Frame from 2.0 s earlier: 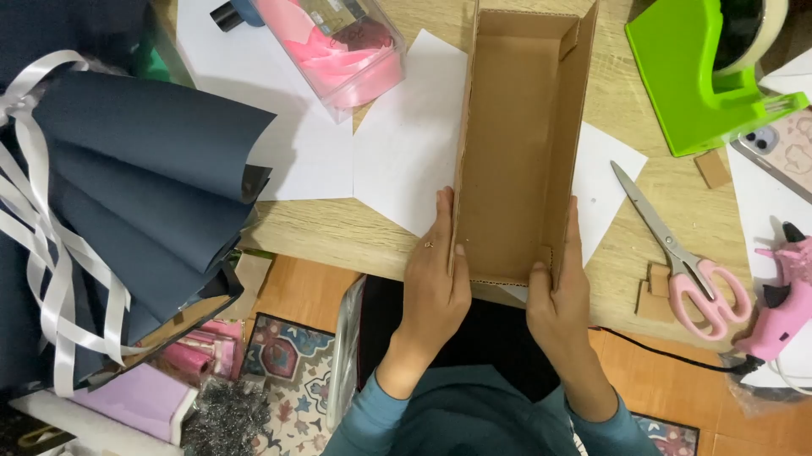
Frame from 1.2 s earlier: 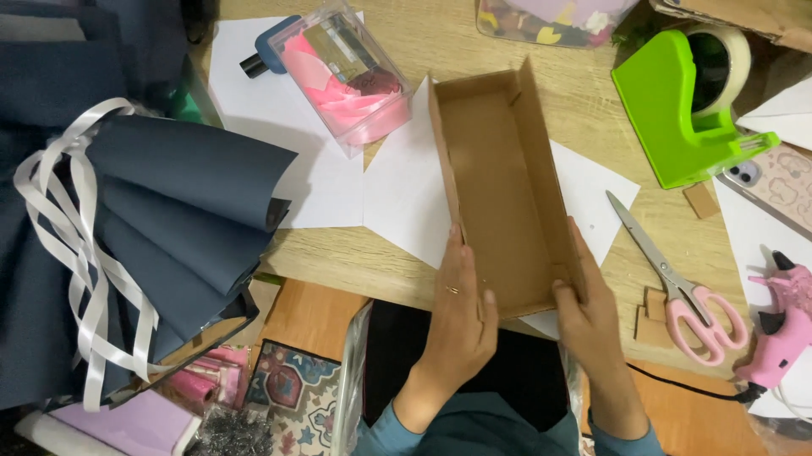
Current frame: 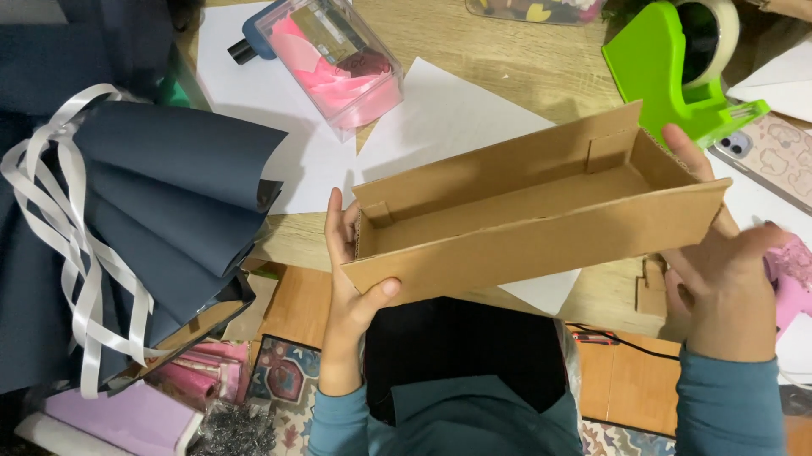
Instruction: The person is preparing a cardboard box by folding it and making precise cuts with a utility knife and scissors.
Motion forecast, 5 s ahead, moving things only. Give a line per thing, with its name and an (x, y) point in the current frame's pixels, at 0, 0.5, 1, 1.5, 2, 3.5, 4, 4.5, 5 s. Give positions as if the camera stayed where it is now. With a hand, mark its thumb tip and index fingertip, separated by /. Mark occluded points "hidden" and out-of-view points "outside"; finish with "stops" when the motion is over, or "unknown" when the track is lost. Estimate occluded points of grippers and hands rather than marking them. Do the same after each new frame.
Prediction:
open brown cardboard box: (527, 209) (519, 230) (513, 232) (497, 220) (497, 215) (500, 203) stops
left hand: (400, 286)/(339, 191) (401, 290)/(353, 196) (411, 300)/(345, 200) (429, 295)/(357, 209) (409, 296)/(390, 292) (400, 271)/(385, 263) stops
right hand: (794, 241)/(665, 140) (657, 273)/(658, 139) (645, 283)/(641, 160) (613, 260)/(605, 182) (627, 266)/(613, 244) (629, 260)/(629, 243) (628, 262)/(627, 250) (616, 262)/(618, 251) (616, 262)/(616, 249)

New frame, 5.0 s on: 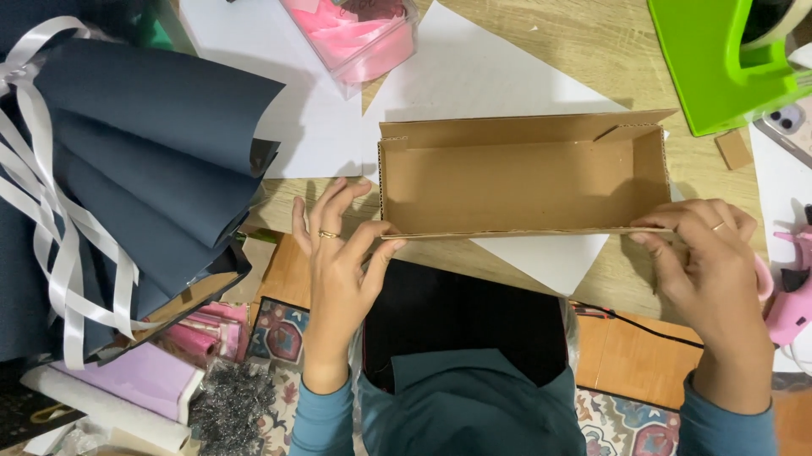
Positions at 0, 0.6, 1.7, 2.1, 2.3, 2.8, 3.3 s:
open brown cardboard box: (523, 176) (522, 180) (523, 180) (528, 174) (525, 174) (553, 173) (535, 138)
left hand: (410, 243)/(394, 240) (407, 260)/(396, 246) (366, 159)/(364, 122) (462, 238)/(447, 236) (440, 246)/(441, 230) (439, 242)/(450, 210) (434, 231)/(447, 208)
right hand: (640, 245)/(642, 231) (641, 244)/(641, 228) (638, 246)/(638, 230) (648, 249)/(644, 226) (656, 250)/(652, 210) (644, 226)/(652, 234) (684, 238)/(695, 207)

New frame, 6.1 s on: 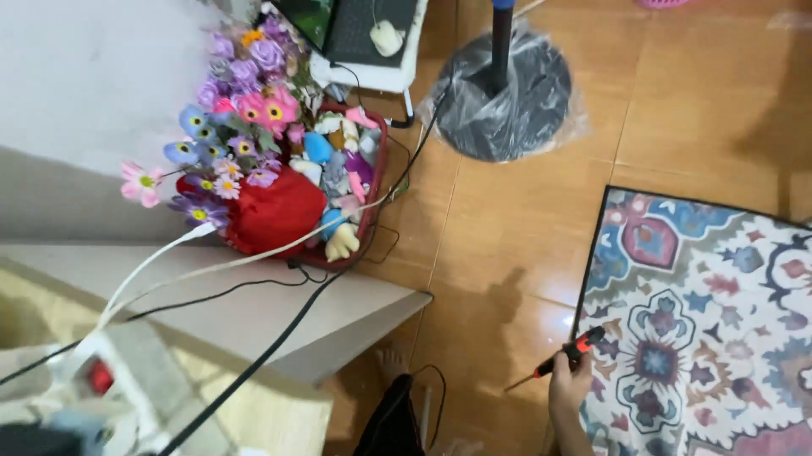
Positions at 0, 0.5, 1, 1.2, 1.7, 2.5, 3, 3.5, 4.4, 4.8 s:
open brown cardboard box: (459, 137) (459, 137) (459, 137) (459, 137) (485, 166) (458, 169) (487, 188) (565, 116) (515, 117) (518, 105)
red and black utility knife: (558, 358) (571, 347) (760, 354) (772, 277) (686, 368) (586, 204) (609, 205) (657, 168) (622, 168) (616, 166)
right hand: (559, 347)/(563, 340) (582, 337)/(573, 324) (767, 440)/(777, 421) (811, 392)/(773, 331) (704, 403)/(701, 362) (560, 218)/(576, 186) (594, 195)/(597, 179) (627, 155)/(646, 129) (588, 185)/(602, 138) (582, 187)/(592, 139)

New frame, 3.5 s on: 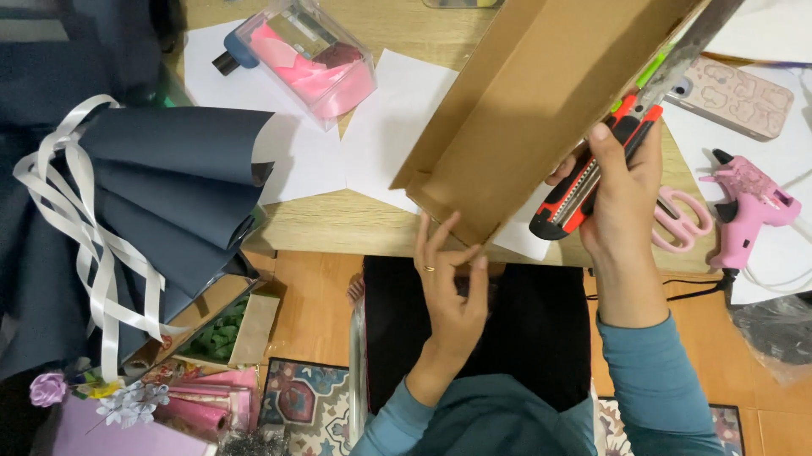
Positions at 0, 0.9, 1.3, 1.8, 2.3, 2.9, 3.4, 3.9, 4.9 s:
open brown cardboard box: (539, 101) (485, 108) (483, 97) (521, 49) (521, 135) (466, 133) (479, 161) (461, 180) (463, 181)
red and black utility knife: (624, 133) (593, 124) (590, 122) (657, 132) (701, 204) (611, 210) (562, 197) (547, 189) (538, 183)
left hand: (483, 254)/(480, 258) (545, 240)/(520, 176) (527, 236)/(505, 175) (434, 202)/(447, 159) (404, 196)/(421, 180) (409, 233)/(419, 210) (538, 226)/(499, 221) (538, 94)/(523, 116) (535, 95)/(530, 114)
right hand: (598, 128)/(615, 105) (561, 154)/(570, 110) (555, 156)/(560, 111) (693, 128)/(646, 91) (703, 184)/(671, 168) (634, 191)/(608, 189) (574, 168)/(560, 161) (556, 153)/(539, 155) (544, 149)/(532, 150)

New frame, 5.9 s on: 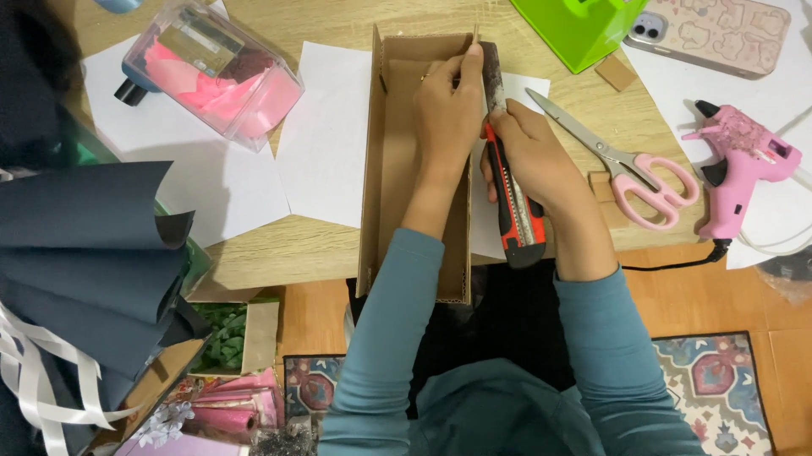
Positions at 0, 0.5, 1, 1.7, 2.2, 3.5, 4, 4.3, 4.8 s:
open brown cardboard box: (419, 167) (411, 166) (413, 159) (411, 166) (416, 158) (455, 139) stops
red and black utility knife: (507, 162) (506, 220) (495, 295) (541, 397) (590, 350) (413, 99) (420, 103) (414, 92) (423, 118)
left hand: (474, 54)/(479, 65) (468, 57)/(478, 75) (472, 54)/(477, 63) (469, 58)/(477, 84) (484, 42)/(491, 35) (337, 55)/(350, 52) (338, 52)/(365, 57) stops
right hand: (497, 114)/(485, 137) (493, 171)/(481, 196) (486, 250)/(469, 267) (514, 352)/(503, 378) (593, 333)/(571, 310) (392, 94)/(416, 76) (394, 92)/(422, 79) (382, 82)/(405, 64) (396, 110)/(423, 94)

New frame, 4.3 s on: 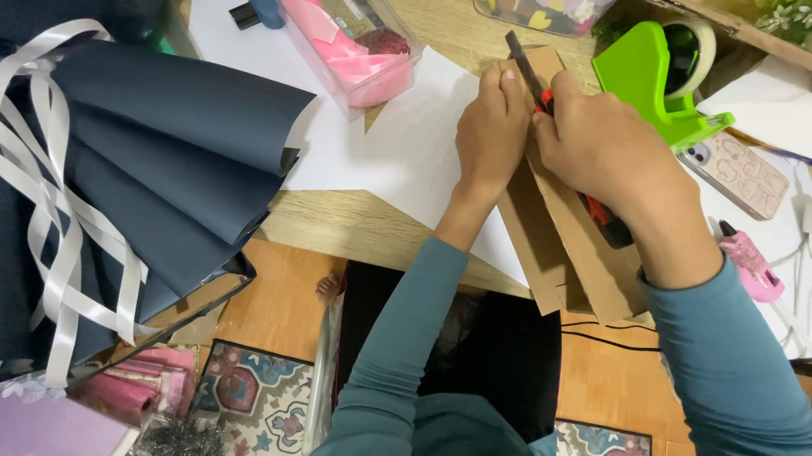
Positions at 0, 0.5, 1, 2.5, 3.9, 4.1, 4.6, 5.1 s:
open brown cardboard box: (565, 190) (562, 188) (561, 184) (563, 179) stops
red and black utility knife: (567, 139) (572, 163) (565, 148) (573, 138) (582, 164) (593, 185) (586, 172) (594, 189)
left hand: (510, 79)/(509, 88) (506, 77)/(512, 87) (508, 76)/(512, 91) (525, 99)/(537, 131) (526, 99)/(531, 134) (527, 96)/(532, 132) (527, 100)/(532, 128) (531, 95)/(530, 135)
right hand: (548, 119)/(568, 114) (555, 146)/(579, 144) (550, 133)/(573, 130) (556, 115)/(574, 112) (566, 147)/(591, 144) (579, 166)/(603, 163) (572, 151)/(597, 152) (577, 169)/(601, 169)

